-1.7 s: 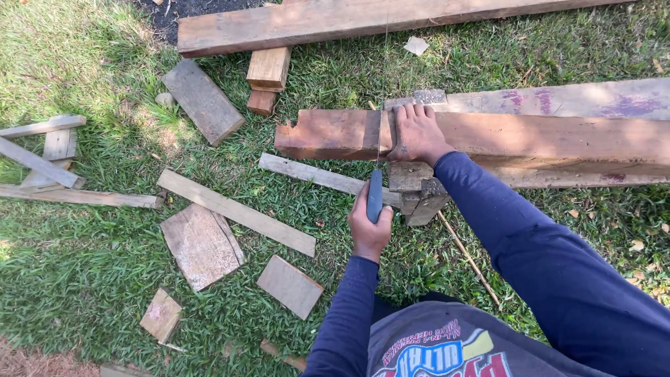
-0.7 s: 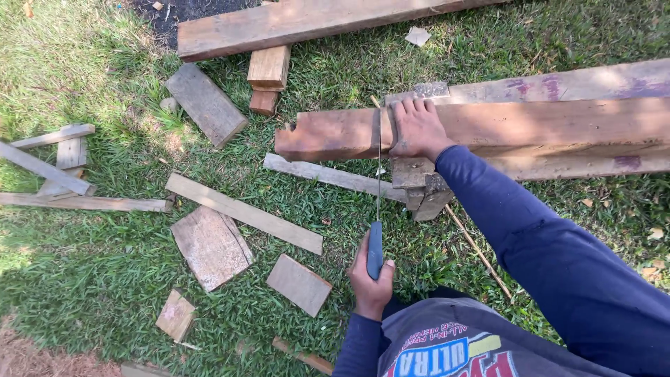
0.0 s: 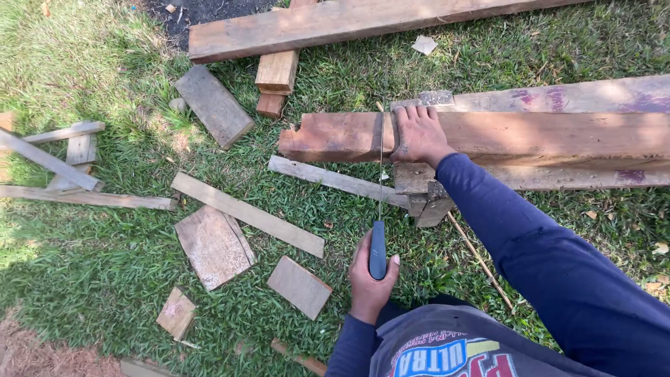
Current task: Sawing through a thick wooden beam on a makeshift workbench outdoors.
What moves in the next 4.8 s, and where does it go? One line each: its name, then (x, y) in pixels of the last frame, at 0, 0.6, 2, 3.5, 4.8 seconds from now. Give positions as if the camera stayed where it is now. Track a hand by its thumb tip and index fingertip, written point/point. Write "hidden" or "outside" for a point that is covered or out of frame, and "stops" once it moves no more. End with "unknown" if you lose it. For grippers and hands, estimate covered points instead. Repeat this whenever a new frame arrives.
hand saw with dark handle: (380, 188) (378, 178) (373, 184) (386, 208) (387, 208)
left hand: (395, 257)/(371, 230) (385, 251)/(364, 221) (353, 298)/(350, 275) (399, 286)/(387, 292) (398, 284)/(390, 286)
right hand: (392, 161)/(401, 111) (389, 160)/(397, 109) (391, 147)/(399, 105) (394, 158)/(402, 100) (395, 160)/(402, 102)

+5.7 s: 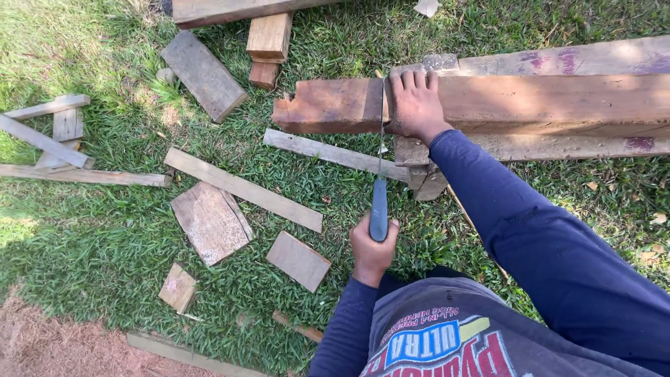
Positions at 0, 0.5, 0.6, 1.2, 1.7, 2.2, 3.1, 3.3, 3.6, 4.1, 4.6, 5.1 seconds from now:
hand saw with dark handle: (381, 152) (380, 201) (379, 174) (378, 190) (383, 105) (377, 199) (381, 161) (385, 161) (384, 154) (379, 188) (381, 107) (377, 144)
thick reddish wooden beam with notched end: (479, 104) (489, 100) (489, 101) (490, 99) (496, 97) (494, 96) (491, 99) (500, 94) (498, 99) (485, 97) (495, 97) (493, 96)
left hand: (395, 220)/(389, 223) (391, 275)/(384, 279) (389, 241)/(382, 244) (389, 261)/(383, 268) (392, 175)/(389, 180) (388, 272)/(381, 277) (388, 235)/(372, 202) (394, 238)/(376, 205) (392, 229)/(376, 197) (389, 267)/(369, 231) (386, 178)/(369, 151) (382, 213)/(366, 186)
right hand: (386, 132)/(395, 70) (389, 130)/(398, 68) (388, 129)/(398, 69) (387, 125)/(400, 66) (390, 121)/(398, 64) (384, 122)/(399, 60) (390, 124)/(397, 70) (395, 123)/(397, 71) (390, 128)/(402, 66) (395, 119)/(404, 66) (391, 123)/(400, 66) (400, 116)/(404, 69)

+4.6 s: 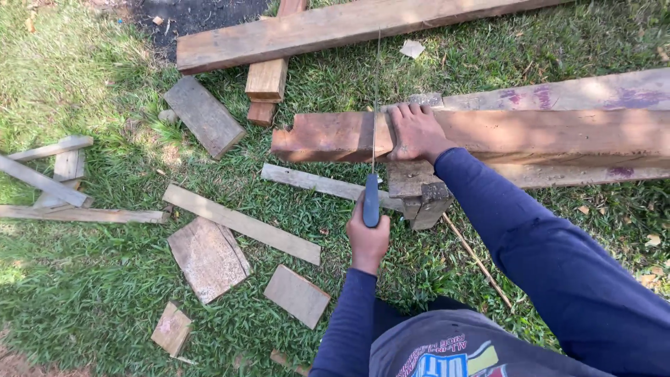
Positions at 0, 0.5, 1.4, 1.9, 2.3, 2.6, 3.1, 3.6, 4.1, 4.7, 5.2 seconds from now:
hand saw with dark handle: (374, 147) (371, 180) (372, 186) (375, 183) (378, 205) (369, 186) (374, 195) (374, 153) (374, 195) (373, 212) (376, 220)
left hand: (382, 212)/(364, 187) (379, 247)/(363, 220) (378, 251)/(361, 223) (389, 257)/(370, 223) (390, 281)/(371, 246) (372, 259)/(359, 228) (388, 270)/(368, 235) (384, 225)/(367, 200) (382, 264)/(367, 233) (381, 279)/(366, 249) (385, 293)/(368, 259)

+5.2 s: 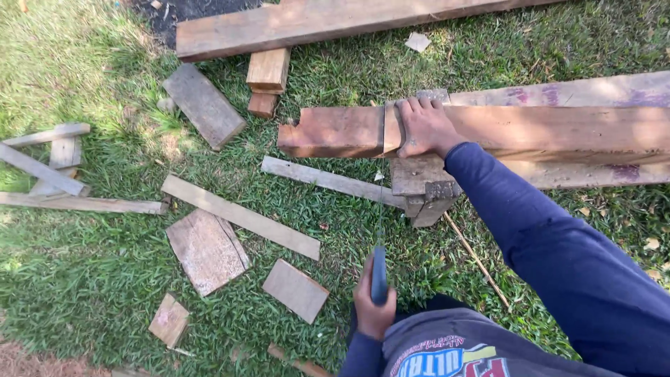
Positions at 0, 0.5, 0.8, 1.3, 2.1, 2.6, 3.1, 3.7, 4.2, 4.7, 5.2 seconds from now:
hand saw with dark handle: (381, 215) (383, 151) (379, 227) (379, 172) (374, 212) (366, 218) (371, 214) (366, 209) (374, 208) (379, 216) (381, 185)
thick reddish wooden beam with notched end: (482, 131) (490, 130) (490, 131) (486, 126) (496, 156) (496, 157) (490, 153) (490, 139) (489, 137) (481, 133) (483, 132)
left hand: (388, 287)/(372, 253) (390, 224)/(373, 194) (385, 300)/(369, 266) (383, 242)/(368, 211) (371, 294)/(355, 261) (372, 315)/(343, 283) (376, 307)/(349, 275) (371, 296)/(348, 265) (377, 293)/(356, 261) (382, 300)/(361, 269) (385, 253)/(367, 221)
right hand: (402, 155)/(404, 107) (404, 153)/(404, 104) (403, 154)/(404, 104) (401, 148)/(403, 94) (399, 181)/(402, 143) (403, 182)/(399, 139) (404, 145)/(397, 129) (398, 163)/(408, 113) (402, 156)/(404, 105) (401, 154)/(402, 102) (397, 146)/(405, 99)

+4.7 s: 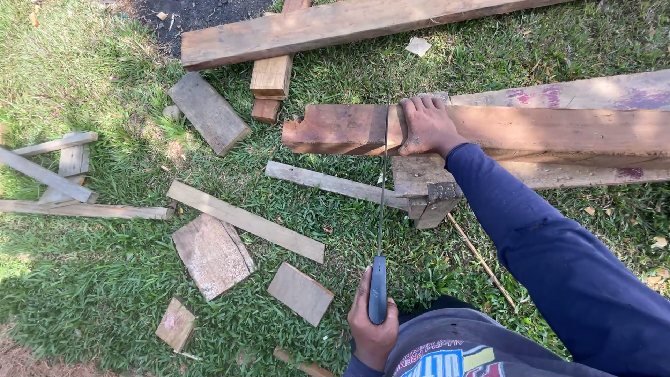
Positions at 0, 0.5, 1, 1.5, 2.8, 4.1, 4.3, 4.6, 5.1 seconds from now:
hand saw with dark handle: (382, 215) (384, 184) (392, 189) (390, 202) (387, 220) (385, 222) (382, 231) (382, 225) (387, 223)
left hand: (387, 299)/(365, 268) (389, 251)/(370, 219) (406, 260)/(383, 223) (401, 286)/(377, 248) (396, 302)/(375, 262) (394, 304)/(369, 264) (393, 317)/(366, 277) (395, 316)/(367, 274) (401, 312)/(373, 272)

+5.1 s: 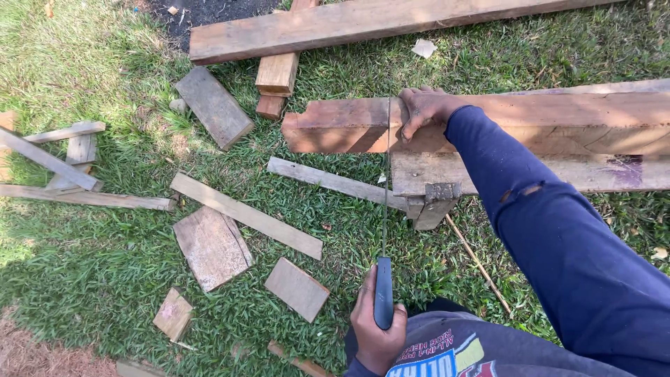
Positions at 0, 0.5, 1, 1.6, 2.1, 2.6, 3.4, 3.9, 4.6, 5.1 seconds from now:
hand saw with dark handle: (386, 218) (384, 197) (380, 218) (385, 188) (382, 187) (383, 190) (384, 189) (381, 192) (374, 180) (373, 185)
thick reddish wooden beam with notched end: (486, 123) (483, 124) (487, 121) (497, 121) (494, 129) (476, 139) (533, 122) (533, 125) (524, 126) (522, 129)
left hand: (397, 305)/(370, 265) (389, 269)/(370, 235) (385, 299)/(364, 262) (396, 264)/(376, 231) (389, 265)/(370, 232) (387, 260)/(370, 228) (391, 259)/(372, 225) (384, 263)/(368, 228) (375, 255)/(360, 226) (376, 258)/(364, 239)
right hand: (409, 139)/(400, 101) (408, 143)/(406, 102) (407, 145)/(403, 99) (405, 146)/(402, 103) (400, 154)/(404, 103) (398, 161)/(403, 102) (475, 108)/(503, 101) (472, 108)/(501, 100) (466, 109)/(492, 102) (467, 109)/(487, 103)

